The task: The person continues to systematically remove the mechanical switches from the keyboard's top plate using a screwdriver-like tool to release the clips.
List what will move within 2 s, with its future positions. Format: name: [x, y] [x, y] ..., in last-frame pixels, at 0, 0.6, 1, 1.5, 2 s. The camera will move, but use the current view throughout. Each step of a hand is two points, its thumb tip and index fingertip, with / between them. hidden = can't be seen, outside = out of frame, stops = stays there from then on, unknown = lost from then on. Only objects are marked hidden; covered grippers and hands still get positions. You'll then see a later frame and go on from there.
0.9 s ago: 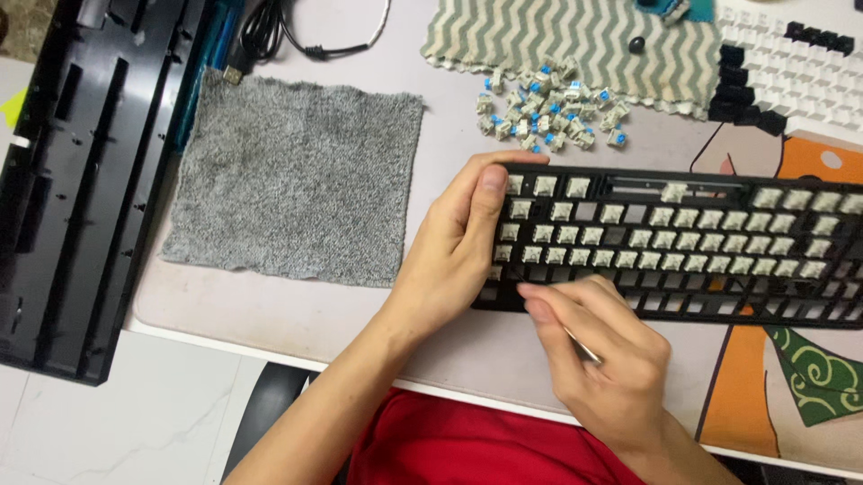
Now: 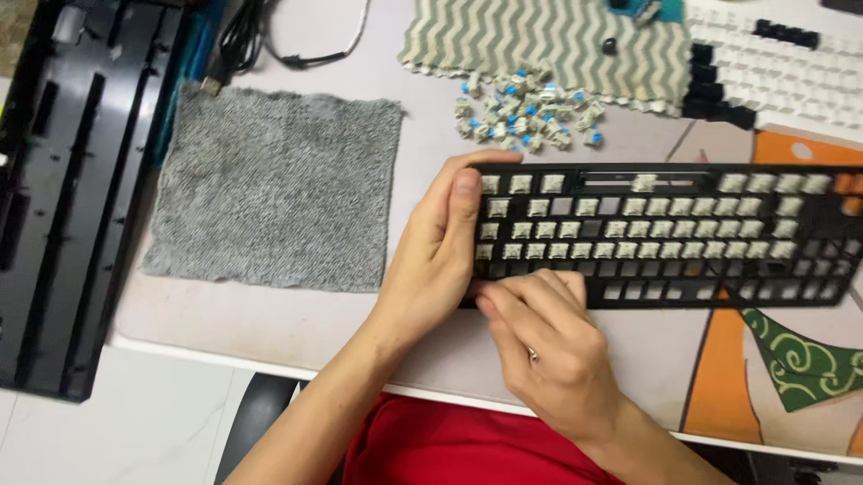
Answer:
small metal screwdriver: [526, 346] [544, 325] [531, 346] [525, 343] [528, 322]
left hand: [468, 182]/[515, 170] [463, 180]/[511, 170] [459, 176]/[508, 168] [469, 181]/[506, 166] [453, 180]/[498, 164]
right hand: [491, 307]/[481, 300] [518, 301]/[502, 293] [494, 304]/[485, 292] [493, 294]/[486, 285] [497, 287]/[486, 277]

